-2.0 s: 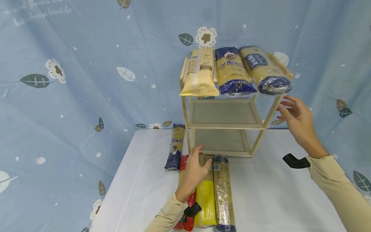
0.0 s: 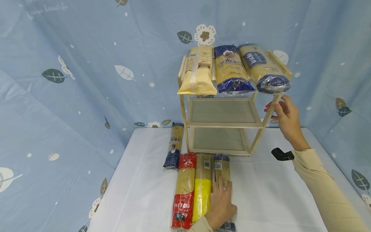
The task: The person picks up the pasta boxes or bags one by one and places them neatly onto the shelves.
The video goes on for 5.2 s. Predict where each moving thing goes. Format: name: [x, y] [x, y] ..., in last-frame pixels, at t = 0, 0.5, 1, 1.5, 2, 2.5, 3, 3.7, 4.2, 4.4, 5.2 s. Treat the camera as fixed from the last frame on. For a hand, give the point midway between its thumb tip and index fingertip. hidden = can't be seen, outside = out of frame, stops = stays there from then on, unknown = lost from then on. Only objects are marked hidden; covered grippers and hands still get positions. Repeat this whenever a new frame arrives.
clear spaghetti bag with navy ends and barcode: [224, 192] [229, 191] [233, 187] [239, 180] [243, 157] [245, 130] [248, 117] [250, 112] stops
left hand: [232, 195] [233, 193] [239, 189] [245, 184] [246, 158] [250, 130] [252, 119] [258, 114] [259, 114] [262, 119] [250, 132]

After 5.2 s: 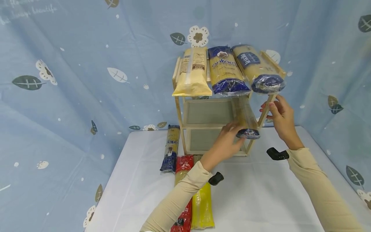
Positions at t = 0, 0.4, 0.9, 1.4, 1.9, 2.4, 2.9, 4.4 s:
yellow and clear spaghetti bag: [202, 193] [202, 193] [202, 193] [202, 193] [202, 188] [206, 191] [206, 191] [209, 174]
left hand: [246, 133] [236, 144] [214, 167] [207, 187] [212, 200] [216, 202] [212, 197] [215, 181]

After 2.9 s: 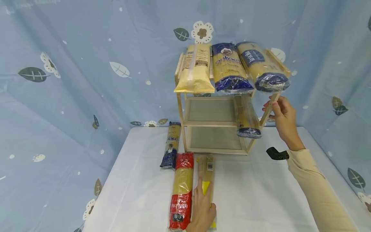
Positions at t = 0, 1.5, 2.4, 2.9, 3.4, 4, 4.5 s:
yellow and clear spaghetti bag: [206, 189] [210, 172] [210, 126] [211, 115] [210, 109] stops
left hand: [211, 195] [215, 179] [213, 131] [214, 117] [215, 111] [218, 107] [211, 111]

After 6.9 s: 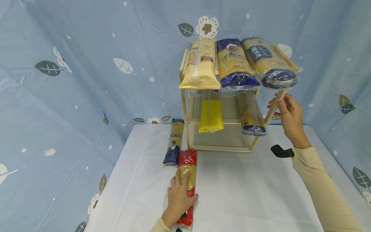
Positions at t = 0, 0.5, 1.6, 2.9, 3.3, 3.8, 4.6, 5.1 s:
red and clear spaghetti bag: [186, 187] [187, 186] [190, 183] [215, 164] [224, 156] [233, 147] [241, 140] [243, 139]
left hand: [192, 184] [189, 183] [191, 179] [218, 160] [227, 151] [238, 141] [245, 135] [246, 134]

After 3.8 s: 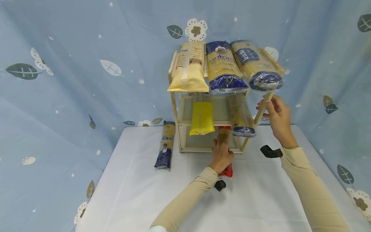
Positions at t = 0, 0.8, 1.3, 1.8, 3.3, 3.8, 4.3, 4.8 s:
red and clear spaghetti bag: [224, 148] [232, 141] [233, 140] [234, 142] stops
left hand: [229, 142] [235, 136] [237, 135] [238, 137] [222, 149] [205, 152] [188, 154] [174, 152]

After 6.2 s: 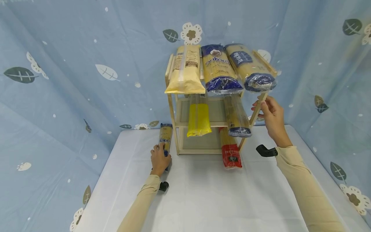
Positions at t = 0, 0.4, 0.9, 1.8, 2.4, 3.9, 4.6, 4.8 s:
blue Ankara spaghetti bag: [164, 147] [164, 147] [162, 150] [158, 156] [157, 170] [181, 186] [192, 167] [194, 159]
left hand: [165, 150] [164, 149] [162, 152] [156, 159] [155, 175] [180, 194] [191, 171] [193, 163]

